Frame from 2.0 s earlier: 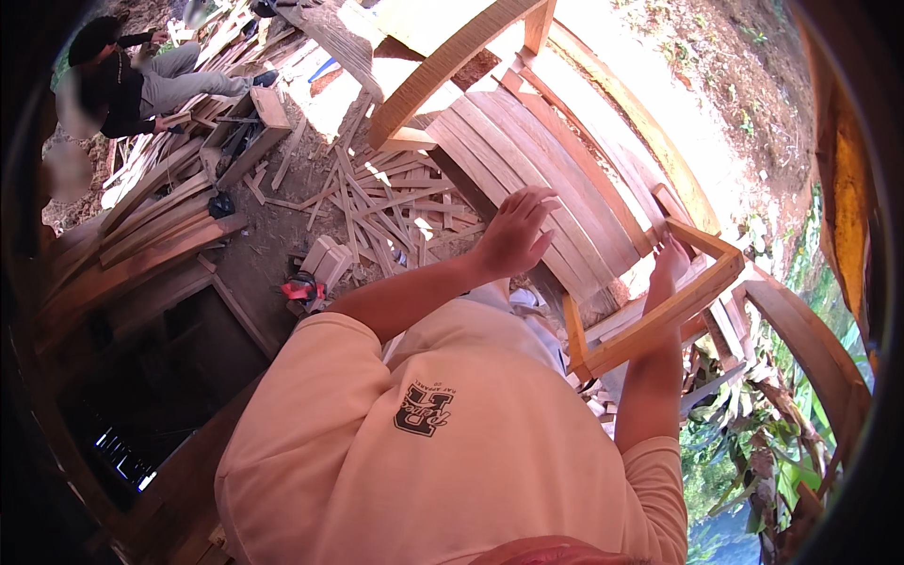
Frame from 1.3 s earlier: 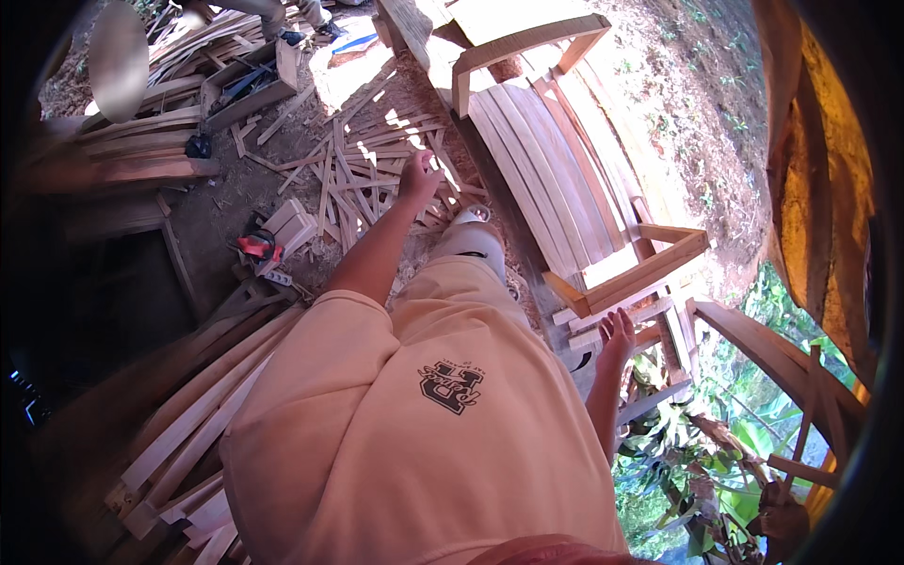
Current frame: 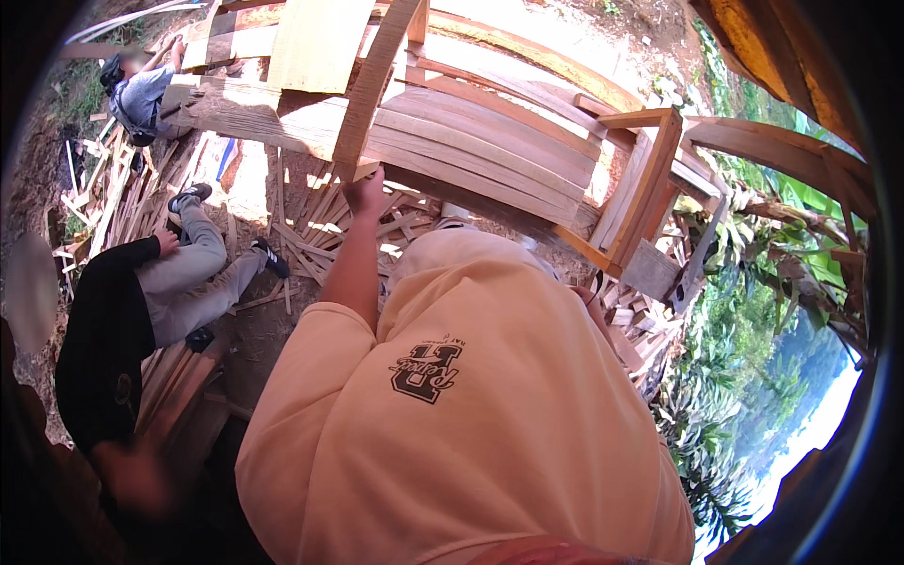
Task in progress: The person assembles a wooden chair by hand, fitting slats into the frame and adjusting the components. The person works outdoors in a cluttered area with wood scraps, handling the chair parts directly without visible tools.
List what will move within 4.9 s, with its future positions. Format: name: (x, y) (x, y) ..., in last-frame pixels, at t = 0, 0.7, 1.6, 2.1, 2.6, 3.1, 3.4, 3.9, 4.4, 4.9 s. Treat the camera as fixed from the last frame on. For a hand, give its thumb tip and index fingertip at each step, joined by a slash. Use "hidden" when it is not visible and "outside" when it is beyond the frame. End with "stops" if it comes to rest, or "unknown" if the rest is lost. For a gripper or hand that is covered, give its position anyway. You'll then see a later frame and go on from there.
left hand: (379, 166)/(368, 156) (374, 165)/(360, 150) (412, 270)/(398, 262) (413, 292)/(402, 289) (389, 246)/(377, 238) (452, 210)/(470, 176) (446, 215)/(468, 186) (448, 216)/(466, 188) (453, 215)/(466, 187) (455, 183)/(438, 147)
right hand: (566, 292)/(565, 293) (568, 275)/(569, 275) (567, 248)/(556, 221) (538, 234)/(536, 220) (527, 240)/(543, 217) (535, 232)/(550, 221) (546, 232)/(555, 224) (543, 233)/(553, 222) (540, 236)/(551, 222) (585, 230)/(586, 213)

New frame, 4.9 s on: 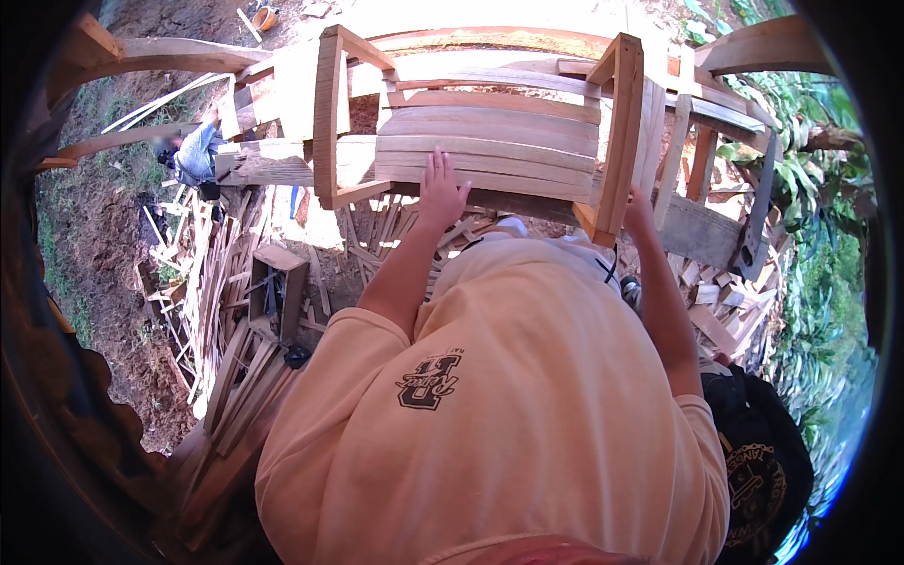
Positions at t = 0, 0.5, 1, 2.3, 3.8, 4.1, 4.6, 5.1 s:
pale wooden slat: (484, 147) (484, 147) (484, 147) (484, 147) (510, 145) (597, 153) (669, 176) (705, 171)
right hand: (617, 201)/(616, 182) (590, 178)/(590, 162) (592, 172)/(588, 158) (586, 133)/(565, 107) (622, 178)/(622, 176) (676, 227)/(674, 219) (702, 270)/(705, 262) (692, 249)/(697, 244)

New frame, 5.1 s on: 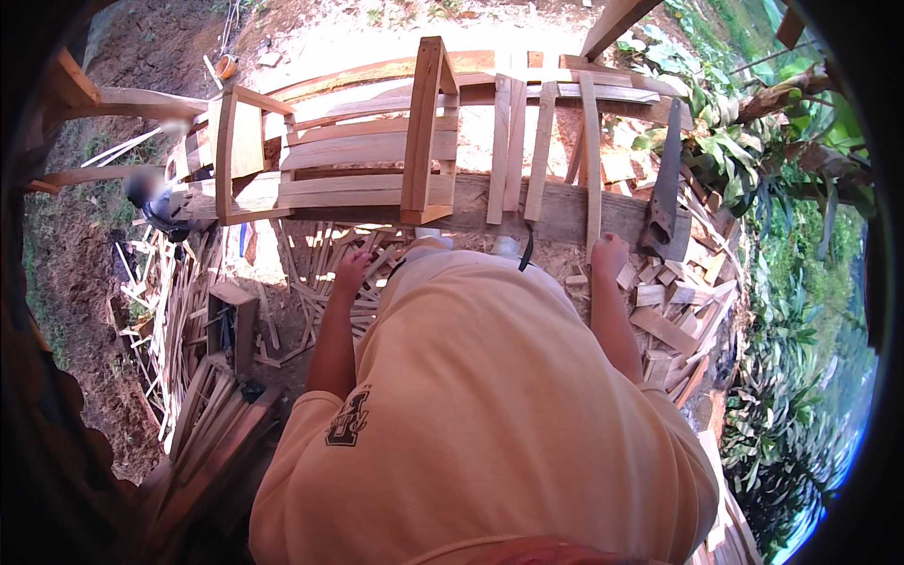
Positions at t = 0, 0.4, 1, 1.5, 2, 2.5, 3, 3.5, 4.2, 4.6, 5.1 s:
reddish wooden slat: (514, 145) (514, 142) (548, 140) (356, 168) (330, 169) (348, 167) stops
left hand: (364, 254)/(367, 251) (348, 275)/(350, 272) (333, 239)/(337, 237) (323, 216)/(323, 213) (308, 211)/(294, 203) (308, 190)/(284, 189) (312, 190)/(289, 190) stops
right hand: (599, 240)/(605, 234) (510, 183)/(522, 182) (590, 239)/(591, 243) (471, 192)/(463, 178) (430, 179)/(413, 165) (447, 174)/(452, 155) (464, 181)/(480, 176) stops

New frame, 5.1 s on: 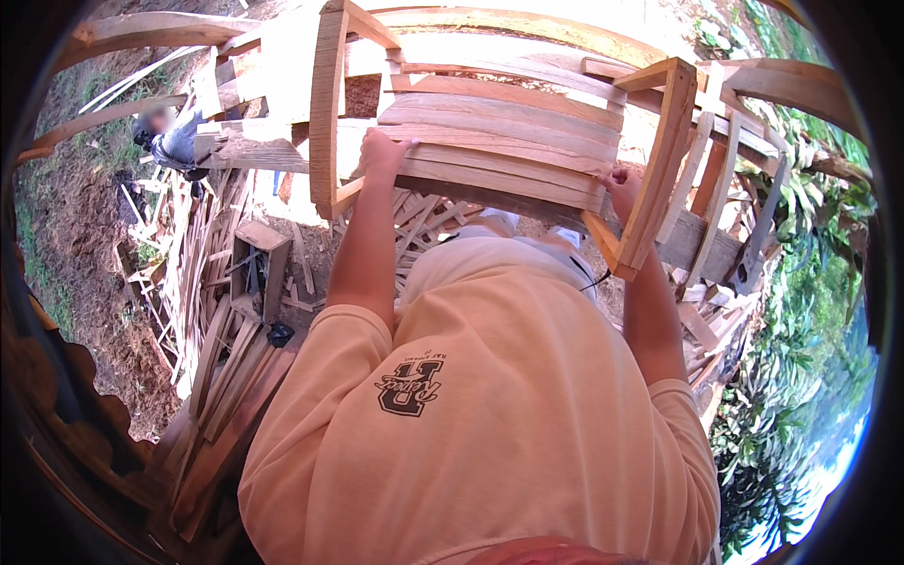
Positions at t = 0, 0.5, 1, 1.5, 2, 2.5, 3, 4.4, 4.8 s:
left hand: (416, 142)/(375, 137) (417, 142)/(375, 135) (422, 138)/(371, 135) (423, 138)/(369, 136) (422, 139)/(371, 135) (423, 139)/(372, 134) (415, 133)/(372, 133) (376, 141)/(363, 134) (382, 138)/(364, 129)

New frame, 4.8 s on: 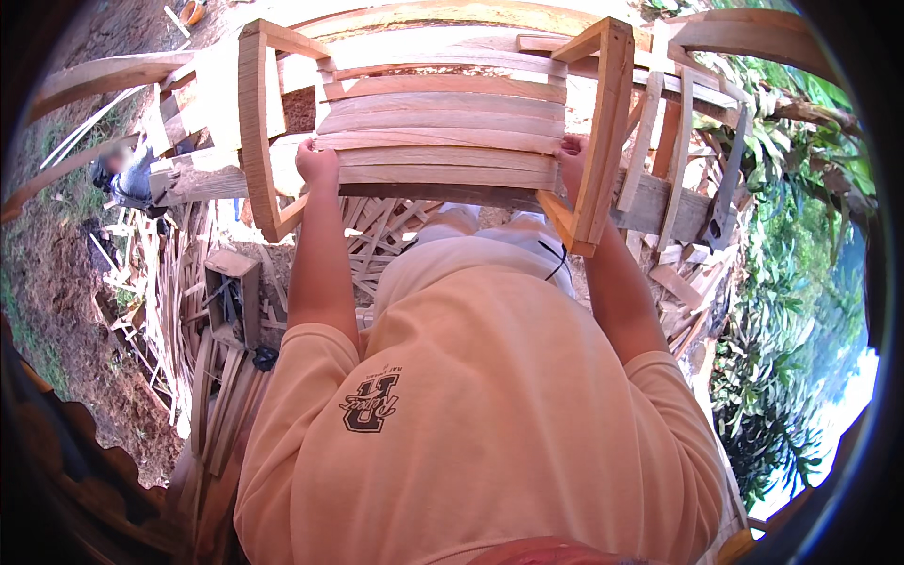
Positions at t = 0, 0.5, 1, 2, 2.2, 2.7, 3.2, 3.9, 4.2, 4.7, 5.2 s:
left hand: (327, 149)/(309, 142) (335, 145)/(313, 143) (343, 146)/(306, 139) (427, 245)/(410, 218) (427, 253)/(411, 227) (417, 258)/(398, 231) (436, 241)/(424, 226) (449, 207)/(434, 193) (438, 231)/(429, 223) (427, 250)/(417, 251) (449, 266)/(436, 266)
right hand: (554, 149)/(563, 139) (555, 145)/(558, 147) (554, 133)/(566, 124) (470, 64)/(456, 50) (469, 61)/(456, 46) (467, 62)/(454, 47) (462, 84)/(455, 72) (464, 100)/(456, 71) (498, 112)/(495, 86) (615, 175)/(633, 171) (614, 170)/(630, 167)

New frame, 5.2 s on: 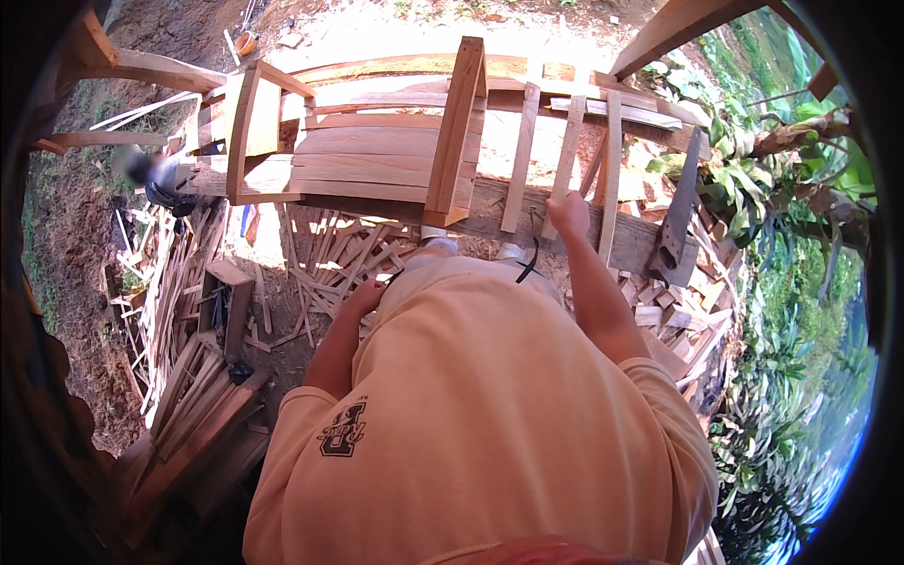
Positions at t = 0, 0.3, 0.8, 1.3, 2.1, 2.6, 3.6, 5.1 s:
pinkish wooden slat: (521, 157) (521, 157) (521, 157) (522, 154) (536, 148) (555, 210) (373, 107) (376, 108)
left hand: (388, 289)/(380, 290) (393, 287)/(386, 284) (396, 272)/(391, 269) (385, 288)/(379, 288) (373, 260)/(367, 264) (364, 246)/(365, 251) (346, 331)/(349, 336) (332, 302)/(333, 307)
right hand: (547, 200)/(567, 199) (558, 210)/(571, 205) (568, 214)/(580, 211) (506, 204)/(528, 196) (531, 202)/(530, 202) (573, 284)/(582, 293) (442, 129)/(448, 115) (453, 123)/(460, 112)

